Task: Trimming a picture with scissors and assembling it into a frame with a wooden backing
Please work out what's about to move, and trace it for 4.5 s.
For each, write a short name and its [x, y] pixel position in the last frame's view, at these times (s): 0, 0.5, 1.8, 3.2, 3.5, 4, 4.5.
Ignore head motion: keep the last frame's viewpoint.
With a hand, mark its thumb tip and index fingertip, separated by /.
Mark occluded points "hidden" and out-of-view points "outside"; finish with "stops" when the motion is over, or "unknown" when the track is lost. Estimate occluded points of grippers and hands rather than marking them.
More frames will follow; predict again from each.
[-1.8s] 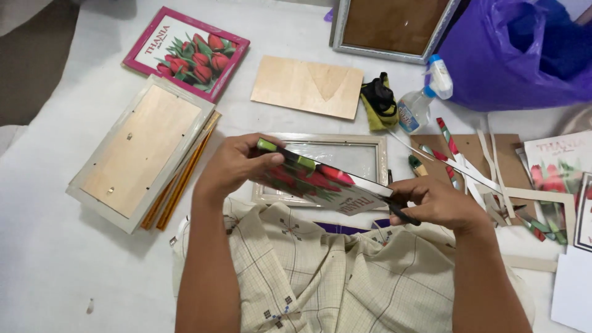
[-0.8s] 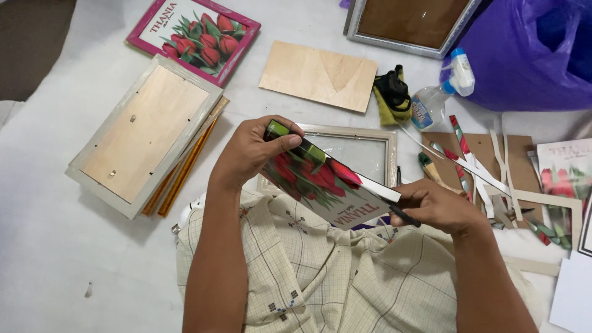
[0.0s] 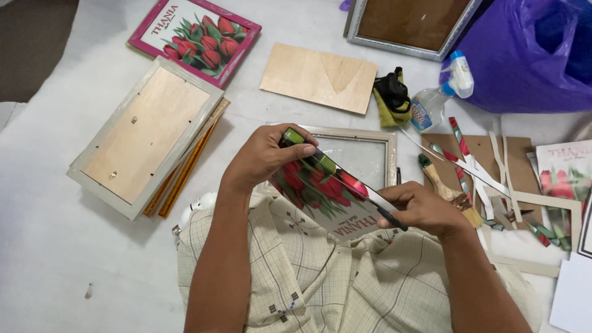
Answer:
red tulip picture print: [324, 194] [326, 199] [327, 201] [336, 207] [335, 209] [337, 218] [341, 226]
black-handled scissors: [381, 211] [374, 207] [364, 202] [359, 196] [358, 195] [358, 192] [358, 188]
trimmed paper strip: [375, 195] [375, 196] [367, 195] [370, 198] [370, 198] [375, 206] [384, 220]
left hand: [313, 154]/[313, 146] [313, 155]/[314, 148] [317, 160]/[317, 148] [318, 168]/[321, 166] [320, 172]/[323, 168] [331, 181]/[332, 176] [335, 185]/[334, 181]
right hand: [376, 227]/[375, 217] [370, 221]/[367, 211] [364, 221]/[355, 208] [359, 215]/[360, 207] [357, 213]/[359, 209] [357, 211]/[352, 204] [358, 207]/[351, 198]

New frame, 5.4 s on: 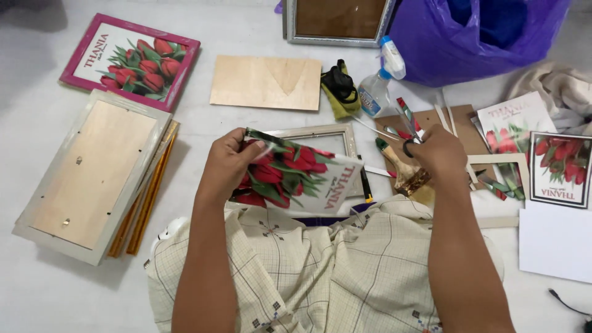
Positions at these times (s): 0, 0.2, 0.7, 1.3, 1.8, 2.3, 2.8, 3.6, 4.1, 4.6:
red tulip picture print: [296, 176] [294, 166] [291, 139] [305, 131] [341, 104] [332, 101] [288, 151] [314, 137] [342, 103] [337, 121]
black-handled scissors: [411, 139] [408, 149] [392, 161] [390, 174] stops
clear plastic film: [319, 143] [319, 143] [319, 143] [319, 143] [319, 143] [319, 143] [319, 143] [319, 143] [319, 143] [282, 171]
left hand: [262, 146]/[265, 142] [252, 139]/[254, 136] [240, 145]/[241, 135] [241, 159]/[260, 140] [285, 194]/[268, 168] [315, 201]/[299, 168] [226, 183]/[222, 165] [264, 175]/[261, 163] [312, 184]/[311, 175] [233, 155]/[226, 160]
right hand: [407, 150]/[425, 144] [410, 154]/[417, 150] [388, 150]/[388, 149] [350, 140]/[357, 130] [382, 124]/[390, 116] [376, 120]/[383, 111] [332, 150]/[334, 142] [357, 137]/[359, 129] [390, 118]/[394, 111] [381, 126]/[385, 118]

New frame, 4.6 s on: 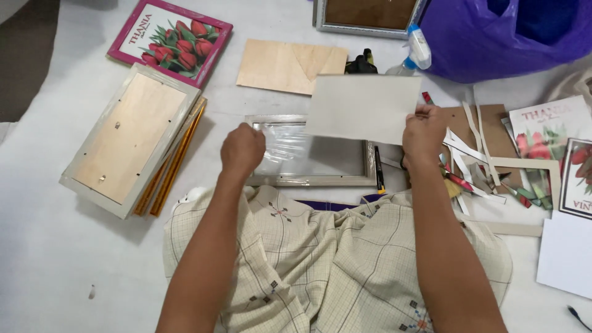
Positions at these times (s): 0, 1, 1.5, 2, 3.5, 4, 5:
red tulip picture print: [364, 109] [305, 152] [318, 154] [319, 151] [313, 152] stops
clear plastic film: [301, 151] [263, 118] [300, 141] [315, 139] [309, 150] stops
left hand: [258, 135]/[252, 140] [275, 133]/[273, 137] [290, 143]/[287, 133] [298, 165]/[300, 143] [287, 158]/[288, 137] [274, 162]/[280, 140] [313, 173]/[307, 143]
right hand: [409, 116]/[414, 109] [332, 166]/[337, 143] [358, 149]/[352, 141] [351, 170]/[357, 151] [347, 171]/[339, 153] [347, 171]/[340, 153] [337, 170]/[337, 149]

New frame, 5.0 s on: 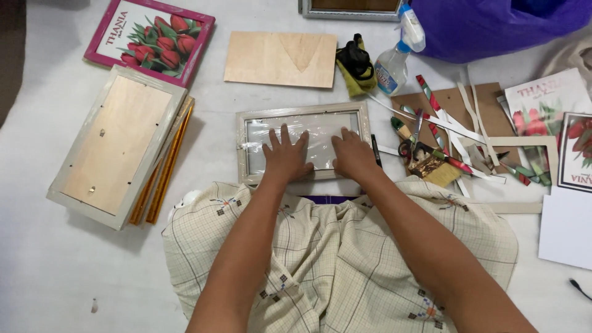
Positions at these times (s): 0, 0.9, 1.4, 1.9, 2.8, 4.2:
plywood backing board: [280, 59] [280, 59] [280, 59] [285, 56] [270, 134] [280, 142]
left hand: [312, 166]/[304, 135] [312, 165]/[305, 134] [277, 93]/[252, 82] [266, 79]/[225, 70] [213, 137]/[208, 135] [242, 167]/[225, 170]
right hand: [337, 160]/[335, 139] [339, 163]/[344, 146] [335, 162]/[342, 148] [336, 155]/[341, 158] [350, 142]/[342, 140] [343, 156]/[338, 141]

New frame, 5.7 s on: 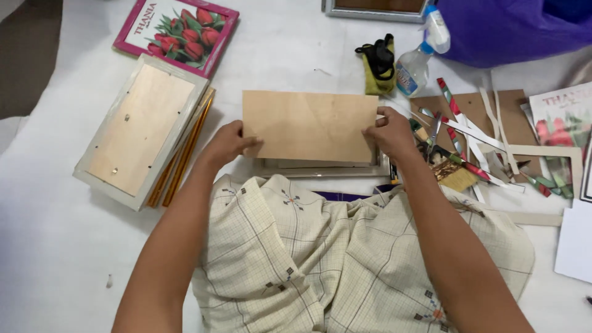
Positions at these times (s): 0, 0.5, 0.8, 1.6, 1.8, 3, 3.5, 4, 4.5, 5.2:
plywood backing board: [310, 126] [320, 133] [320, 135] [321, 138] [319, 138] [322, 139] [319, 141] [328, 140] [317, 148] [319, 158]
left hand: [260, 141]/[250, 134] [259, 146]/[258, 139] [262, 146]/[258, 137] [267, 151]/[255, 145] [270, 156]/[252, 143] [318, 156]/[314, 123] [316, 159]/[307, 116] [297, 131]/[291, 106] [292, 120]/[296, 118] [286, 123]/[290, 126]
right hand: [367, 134]/[373, 113] [375, 136]/[379, 117] [376, 138]/[379, 120] [378, 142]/[380, 137] [380, 144]/[380, 142] [350, 155]/[352, 130] [348, 156]/[351, 130] [354, 156]/[355, 126] [316, 150]/[319, 123] [319, 162]/[320, 136]

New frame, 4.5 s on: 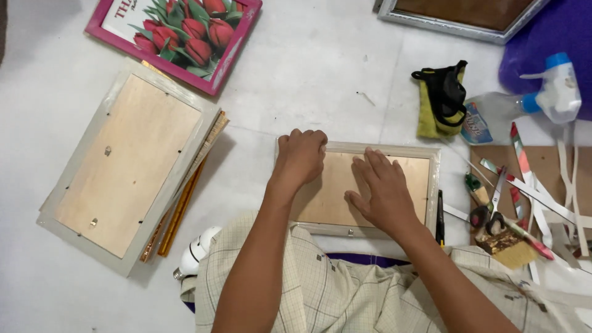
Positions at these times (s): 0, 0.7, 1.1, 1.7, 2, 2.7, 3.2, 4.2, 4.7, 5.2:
plywood backing board: [350, 190] [349, 197] [350, 199] [351, 201] [351, 202] [351, 203] [352, 204] [355, 215] [352, 211] [352, 209]
left hand: [320, 151]/[324, 145] [313, 155]/[316, 155] [316, 154]/[318, 152] [303, 161]/[295, 162] [286, 159]/[286, 160] [305, 166]/[296, 171] [309, 172]/[299, 173] [302, 178]/[299, 164] [296, 163]/[288, 158] [289, 183]/[266, 165]
right hand: [349, 191]/[354, 158] [348, 202]/[352, 169] [348, 212]/[348, 170] [348, 215]/[353, 168] [348, 213]/[356, 165] [350, 212]/[355, 169] [351, 213]/[350, 172] [355, 215]/[360, 190] [355, 210]/[357, 178] [352, 204]/[353, 172]

